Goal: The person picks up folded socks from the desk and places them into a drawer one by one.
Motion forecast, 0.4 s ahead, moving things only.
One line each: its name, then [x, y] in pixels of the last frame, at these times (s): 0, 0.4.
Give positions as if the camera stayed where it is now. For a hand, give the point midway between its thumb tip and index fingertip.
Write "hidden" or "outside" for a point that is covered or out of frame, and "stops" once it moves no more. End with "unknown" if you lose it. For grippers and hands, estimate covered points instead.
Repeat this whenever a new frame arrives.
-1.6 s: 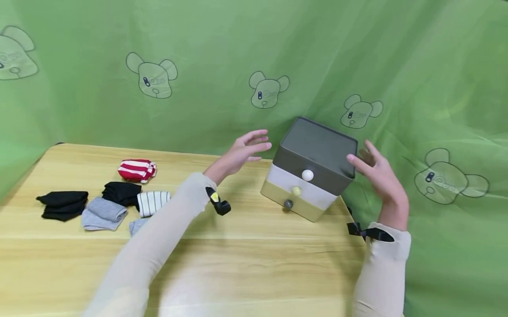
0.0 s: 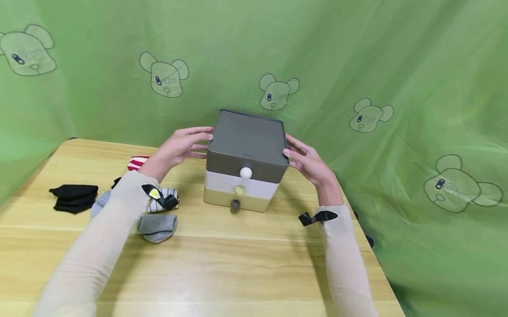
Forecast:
small three-drawer organizer: [246, 161] [237, 154]
dark gray drawer with white knob: [246, 168] [237, 159]
white drawer with yellow knob: [240, 187] [233, 178]
left hand: [225, 134] [216, 127]
right hand: [297, 144] [287, 135]

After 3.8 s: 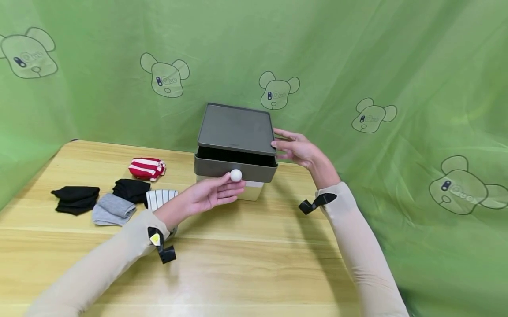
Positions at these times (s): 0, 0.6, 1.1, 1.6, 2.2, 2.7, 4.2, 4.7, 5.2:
dark gray drawer with white knob: [236, 166] [235, 175] stops
white sock with thin black stripes: [162, 200] [162, 200] [162, 200] [162, 200] [162, 200] [162, 200] [164, 200] [160, 180] [170, 141]
left hand: [248, 176] [248, 193] [249, 201] [242, 202] [187, 185] [182, 192] [185, 194] [177, 174] [188, 138]

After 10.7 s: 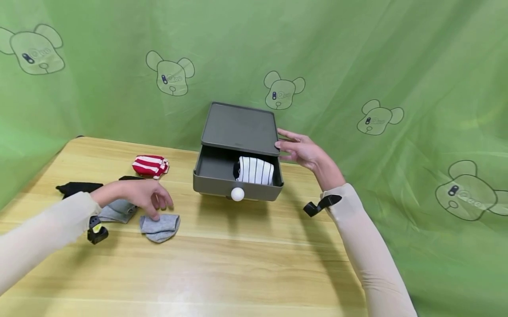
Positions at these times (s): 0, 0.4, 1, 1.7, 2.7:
folded gray sock: [160, 227] [160, 227] [161, 225] [156, 203] [154, 156]
left hand: [179, 213] [177, 220] [176, 219] [171, 198] [171, 151]

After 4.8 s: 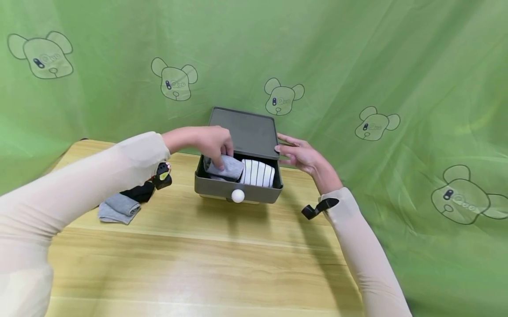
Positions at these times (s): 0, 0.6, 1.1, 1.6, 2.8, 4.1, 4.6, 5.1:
dark gray drawer with white knob: [238, 178] [238, 178] [238, 178] [238, 178] [239, 178] [240, 170] [240, 164] [239, 160]
left hand: [238, 166] [237, 163] [235, 164] [248, 153] [255, 201] [257, 185] [257, 173] [256, 168]

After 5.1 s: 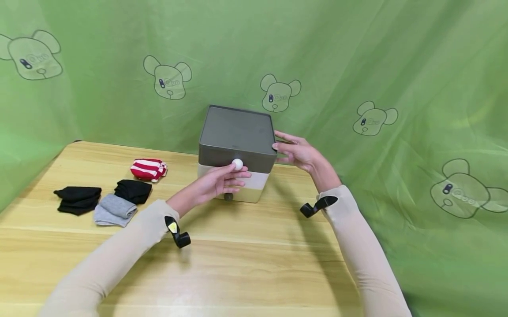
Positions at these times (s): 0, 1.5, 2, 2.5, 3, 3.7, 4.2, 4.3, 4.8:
white drawer with yellow knob: [251, 180] [251, 180] [234, 180] [234, 178] [234, 181] [234, 190] [233, 194] stops
left hand: [254, 167] [243, 186] [245, 182] [246, 182] [247, 188] [246, 207] [244, 216] [245, 216] [239, 227]

